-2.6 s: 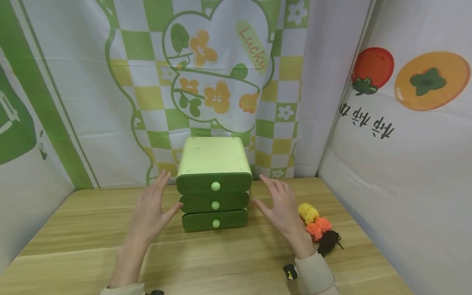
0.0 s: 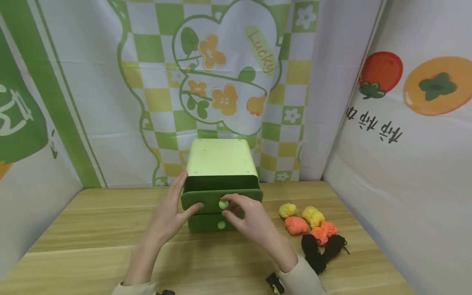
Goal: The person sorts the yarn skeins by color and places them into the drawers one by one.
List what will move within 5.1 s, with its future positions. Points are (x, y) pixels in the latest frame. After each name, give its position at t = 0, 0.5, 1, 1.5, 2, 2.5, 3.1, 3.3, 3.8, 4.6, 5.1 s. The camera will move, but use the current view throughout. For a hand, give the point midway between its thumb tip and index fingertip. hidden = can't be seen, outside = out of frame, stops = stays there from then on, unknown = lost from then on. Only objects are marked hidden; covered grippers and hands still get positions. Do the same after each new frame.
right hand: (215, 205) (216, 209) (218, 208) (229, 210) (250, 209) (259, 204) (266, 196) (267, 195) (272, 198) (275, 206) (276, 209)

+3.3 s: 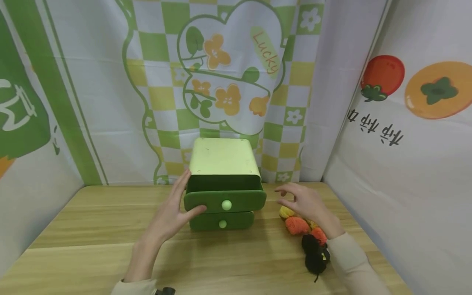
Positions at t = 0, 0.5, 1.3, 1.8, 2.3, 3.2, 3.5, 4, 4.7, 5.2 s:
small yellow yarn skein: (286, 212) (286, 212) (286, 212) (287, 211) (287, 212) (287, 210) (287, 208) (285, 198) (280, 192) (276, 186)
right hand: (269, 195) (273, 197) (276, 206) (277, 209) (276, 208) (277, 205) (276, 202) (273, 195) (270, 189) (265, 184)

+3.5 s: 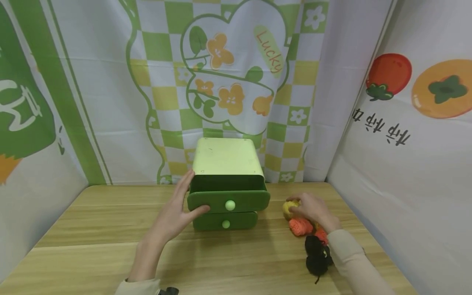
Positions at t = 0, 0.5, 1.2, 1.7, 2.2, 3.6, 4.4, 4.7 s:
small yellow yarn skein: (291, 208) (289, 198) (284, 192) (280, 186) (275, 178) (231, 181) (220, 183) (219, 183)
right hand: (280, 203) (277, 195) (273, 189) (269, 184) (264, 178) (222, 181) (212, 181) (210, 180)

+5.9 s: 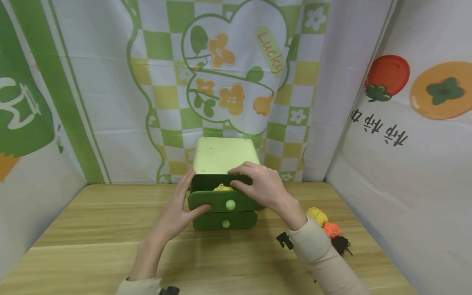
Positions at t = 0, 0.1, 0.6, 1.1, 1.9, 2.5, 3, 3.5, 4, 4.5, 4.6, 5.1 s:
right hand: (224, 178) (227, 178) (239, 175) (258, 176) (280, 183) (294, 190) (300, 196) (303, 202) (304, 211) (306, 214) stops

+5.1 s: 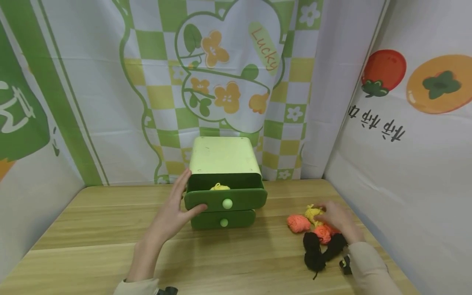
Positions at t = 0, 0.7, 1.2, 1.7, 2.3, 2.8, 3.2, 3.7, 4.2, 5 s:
loose yellow yarn skein: (314, 215) (315, 213) (315, 210) (312, 203) (300, 193) (290, 186) (281, 180) (267, 173) (250, 172) (244, 176)
right hand: (305, 211) (305, 209) (304, 204) (302, 198) (290, 190) (281, 184) (273, 179) (258, 174) (242, 174) (237, 176)

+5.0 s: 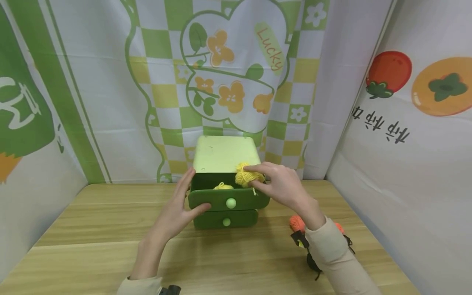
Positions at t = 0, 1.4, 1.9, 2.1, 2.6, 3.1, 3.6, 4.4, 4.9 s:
loose yellow yarn skein: (249, 175) (240, 182) stops
right hand: (241, 176) (242, 180) (245, 179) (247, 179) (243, 187) (229, 203) (222, 205) (222, 203) (221, 199)

